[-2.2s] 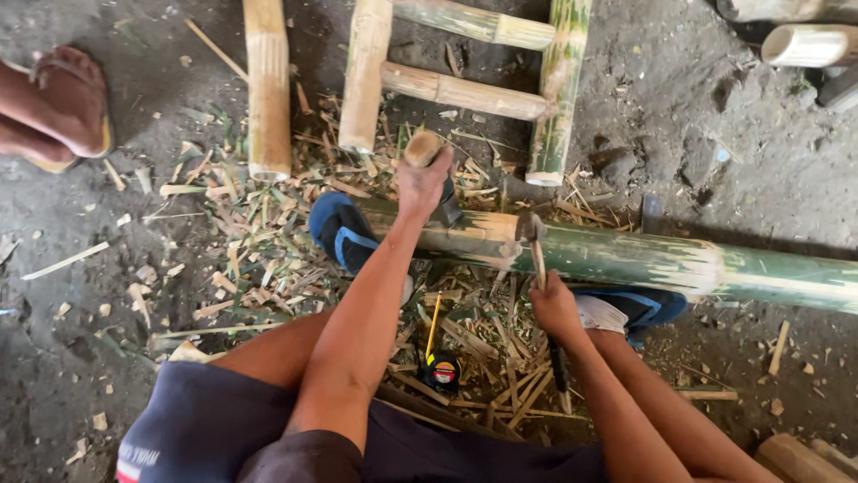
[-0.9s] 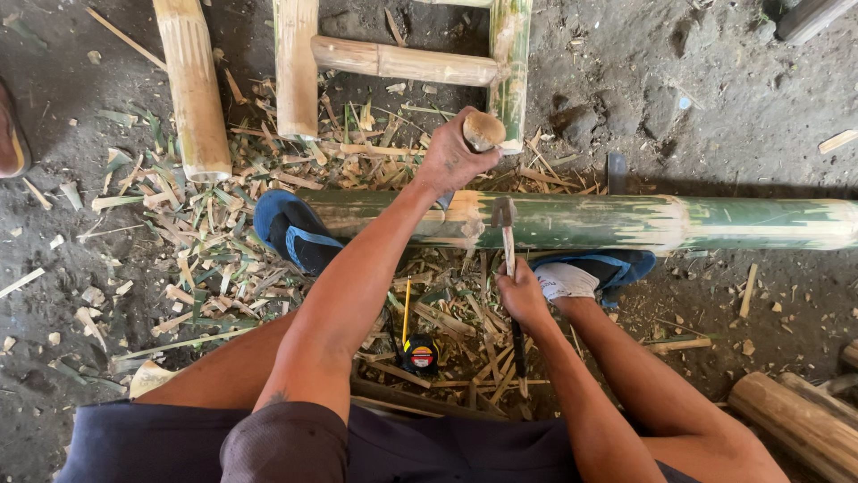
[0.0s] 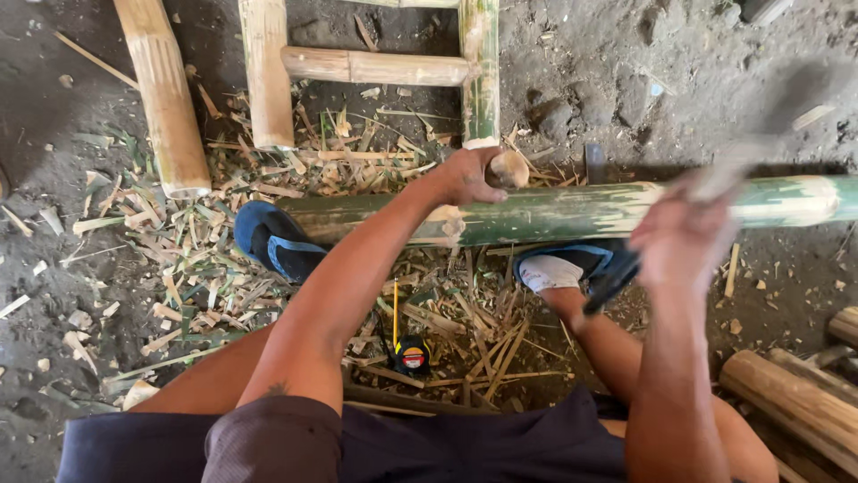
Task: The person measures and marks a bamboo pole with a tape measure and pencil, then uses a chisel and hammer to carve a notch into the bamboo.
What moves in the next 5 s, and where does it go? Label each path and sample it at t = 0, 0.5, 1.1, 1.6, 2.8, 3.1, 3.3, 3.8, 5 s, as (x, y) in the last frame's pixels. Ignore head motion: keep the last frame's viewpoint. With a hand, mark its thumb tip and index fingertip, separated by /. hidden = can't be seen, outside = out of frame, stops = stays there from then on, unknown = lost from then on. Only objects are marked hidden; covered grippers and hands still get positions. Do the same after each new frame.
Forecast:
wooden-handled chisel: (496, 174) (501, 176) (494, 181) (493, 181) (442, 156) (377, 114) (354, 132) (318, 193) (323, 190)
claw hammer: (697, 201) (732, 213) (748, 208) (793, 211) (550, 274) (538, 265) (503, 251) (484, 239) (315, 188)
left hand: (501, 200)/(502, 153) (501, 203)/(503, 163) (496, 206)/(501, 172) (494, 204)/(501, 174) (475, 175)/(470, 154) (384, 81)/(360, 78) (352, 107)/(337, 91) (311, 168)/(300, 166) (347, 172)/(334, 167)
right hand: (643, 200)/(632, 196) (680, 202)/(683, 207) (637, 202)/(633, 198) (702, 193)/(696, 186) (540, 265)/(544, 259) (525, 257)/(528, 253) (492, 246)/(495, 243) (471, 238)/(472, 234) (341, 199)/(328, 177)

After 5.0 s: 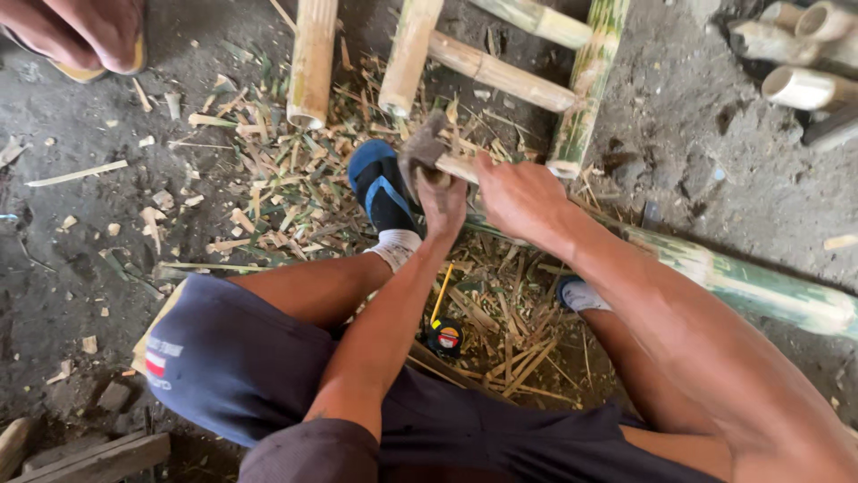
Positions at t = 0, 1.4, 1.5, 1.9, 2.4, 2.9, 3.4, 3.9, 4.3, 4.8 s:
wooden-handled chisel: (437, 178) (436, 176) (432, 191) (438, 174) (461, 173) (460, 162) (462, 161) (466, 199) (547, 169) (603, 215)
claw hammer: (472, 170) (418, 89) (459, 185) (445, 39) (557, 238) (540, 312) (544, 324) (550, 319) (564, 332) (574, 335)
left hand: (465, 170)/(455, 162) (460, 175)/(459, 168) (461, 181)/(451, 166) (464, 178)/(457, 165) (465, 155)/(466, 157) (473, 131)/(461, 126) (471, 136)/(437, 132) (470, 170)/(440, 168) (580, 158)/(560, 123) (608, 237)/(621, 194)
right hand: (492, 186)/(486, 165) (478, 159)/(467, 123) (477, 187)/(469, 158) (450, 100)/(464, 83) (552, 244)/(562, 229) (530, 302)/(539, 297) (533, 306)/(535, 301) (538, 302)/(538, 304) (554, 313)/(554, 315) (565, 319)/(565, 320)

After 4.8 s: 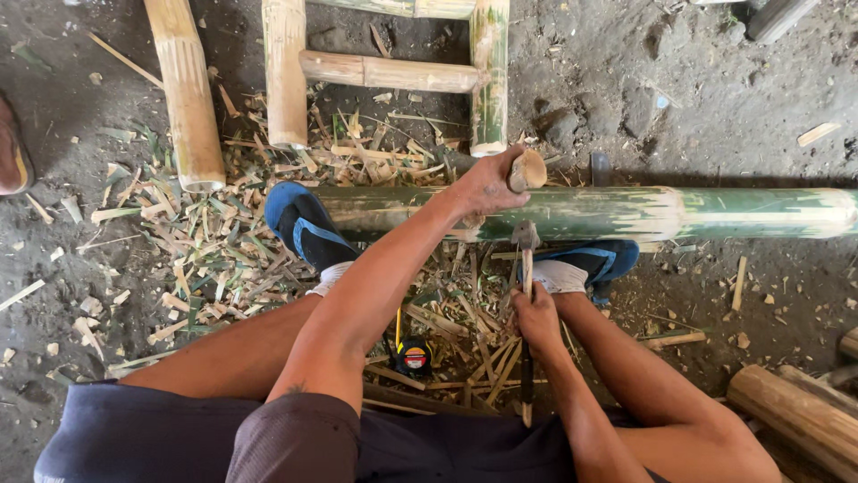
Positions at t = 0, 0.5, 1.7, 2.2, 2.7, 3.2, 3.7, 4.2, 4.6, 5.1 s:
wooden-handled chisel: (513, 177) (514, 182) (514, 199) (518, 197) (515, 201) (508, 205) (477, 252) (426, 157) (416, 144) (425, 139)
claw hammer: (527, 306) (545, 289) (771, 236) (800, 245) (770, 242) (660, 235) (543, 280) (526, 292) (518, 239) (538, 108)
left hand: (524, 199)/(525, 150) (514, 214)/(532, 161) (511, 221)/(534, 182) (517, 223)/(537, 172) (510, 228)/(523, 197) (504, 236)/(512, 207) (484, 260)/(497, 236) (443, 141)/(424, 122) (438, 136)/(432, 127) (446, 143)/(444, 134)
right hand: (514, 293)/(514, 292) (533, 280)/(534, 277) (681, 234)/(691, 226) (751, 235)/(740, 228) (732, 224)/(726, 224) (625, 237)/(633, 226) (534, 276)/(537, 272) (516, 289)/(518, 286) (507, 242)/(508, 239) (532, 124)/(526, 103)

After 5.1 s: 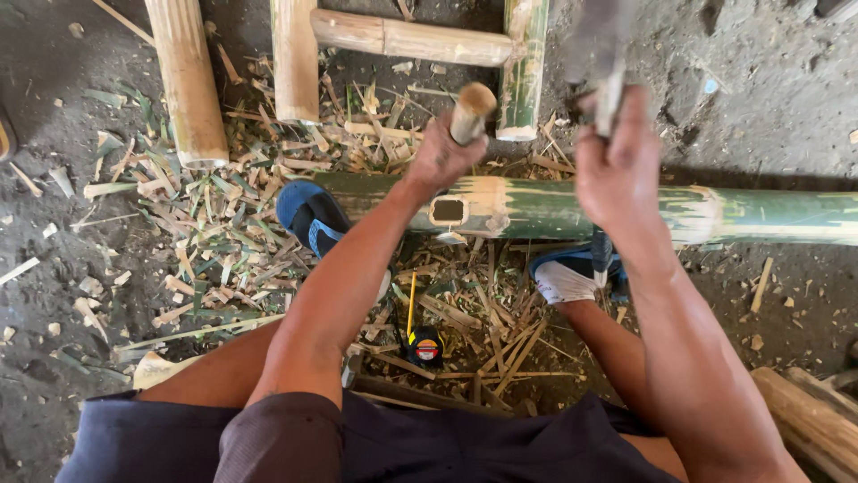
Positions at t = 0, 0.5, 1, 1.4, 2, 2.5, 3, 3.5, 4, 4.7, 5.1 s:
wooden-handled chisel: (463, 131) (462, 133) (460, 140) (464, 136) (460, 197) (485, 130) (474, 142) (474, 147) (476, 148) (503, 156) (476, 143)
claw hammer: (606, 114) (616, 80) (670, 43) (663, 70) (511, 210) (579, 216) (661, 115) (721, 86) (610, 102) (568, 215) (577, 218)
left hand: (486, 137)/(484, 126) (482, 141)/(477, 124) (481, 148)/(472, 133) (483, 147)/(477, 134) (477, 201)/(478, 179) (505, 142)/(503, 106) (488, 157)/(485, 116) (489, 156)/(489, 128) (492, 164)/(489, 149) (527, 176)/(518, 130) (494, 160)/(483, 118)
right hand: (596, 132)/(592, 107) (597, 93)/(633, 42) (617, 80)/(637, 37) (649, 100)/(704, 39) (517, 231)/(525, 212) (572, 221)/(576, 212) (639, 118)/(638, 114) (695, 62)/(715, 24) (594, 130)/(593, 114) (560, 219)/(564, 209) (567, 226)/(567, 225)

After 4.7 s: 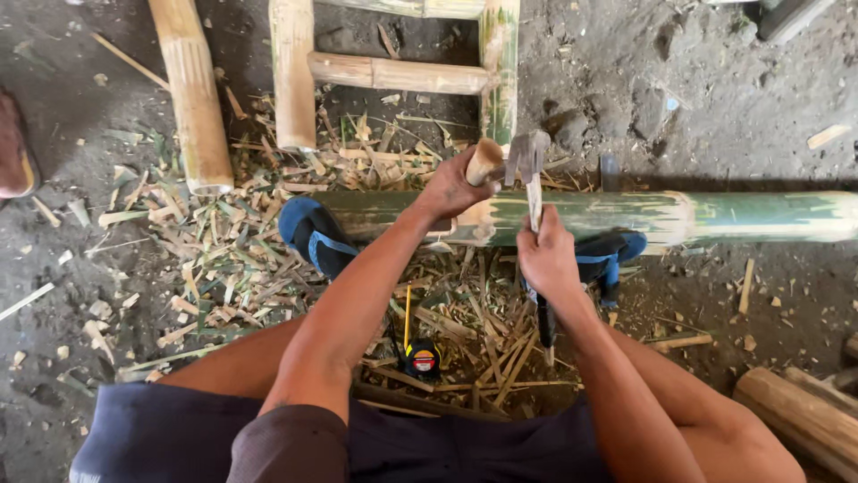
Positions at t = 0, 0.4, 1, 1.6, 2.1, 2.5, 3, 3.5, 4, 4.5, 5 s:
wooden-handled chisel: (476, 172) (450, 161) (433, 183) (434, 197) (438, 197) (431, 194) (458, 165) (440, 188) (432, 180) (423, 188) (421, 212)
claw hammer: (536, 221) (544, 223) (516, 176) (542, 177) (521, 203) (493, 193) (510, 224) (512, 211) (507, 221) (497, 201) (454, 216)
left hand: (498, 188)/(488, 148) (468, 175)/(455, 138) (450, 189)/(440, 160) (451, 198)/(439, 175) (461, 209)/(448, 179) (453, 203)/(441, 176) (493, 194)/(471, 148) (474, 212)/(460, 174) (461, 186)/(438, 162) (460, 201)/(436, 168) (445, 215)/(442, 190)
right hand: (530, 226)/(533, 216) (536, 231)/(536, 230) (524, 220)/(530, 206) (529, 205)/(542, 197) (497, 231)/(507, 212) (490, 232)/(506, 216) (508, 248)/(518, 235) (509, 236)/(520, 229) (501, 245)/(516, 227) (498, 231)/(504, 219) (476, 241)/(475, 221)

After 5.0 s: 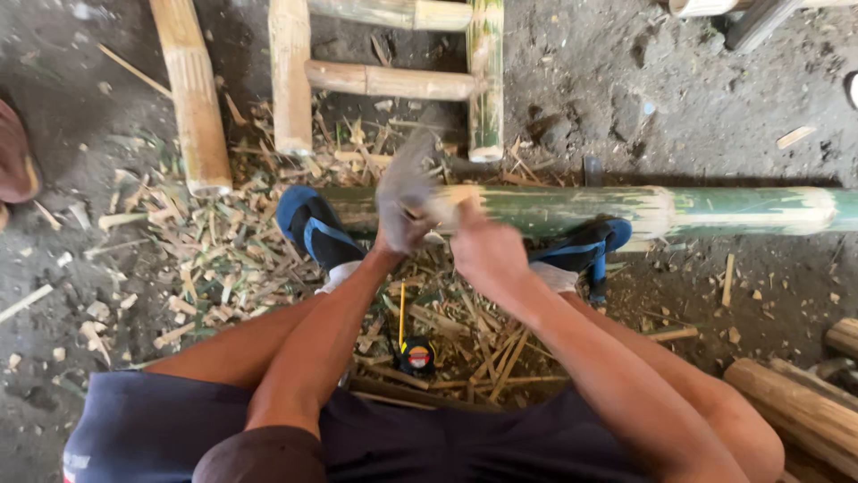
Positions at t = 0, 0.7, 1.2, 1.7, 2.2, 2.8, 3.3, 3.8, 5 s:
wooden-handled chisel: (413, 215) (417, 204) (445, 158) (428, 150) (452, 140) (444, 138) (441, 146) (441, 152) (404, 198)
claw hammer: (442, 212) (451, 202) (511, 198) (519, 198) (510, 139) (493, 116) (488, 91) (479, 98) (500, 213)
left hand: (435, 217)/(431, 193) (435, 215)/(425, 196) (465, 166)/(436, 138) (447, 127)/(425, 118) (478, 141)/(451, 126) (467, 143)/(441, 121) (460, 147)/(437, 130) (463, 155)/(433, 133) (411, 162)/(379, 158)
right hand: (464, 235)/(463, 217) (463, 225)/(469, 206) (509, 213)/(512, 203) (520, 212)/(520, 208) (509, 161)/(518, 151) (504, 163)/(506, 144) (498, 127)/(497, 101) (496, 125)/(504, 77) (505, 233)/(510, 215)

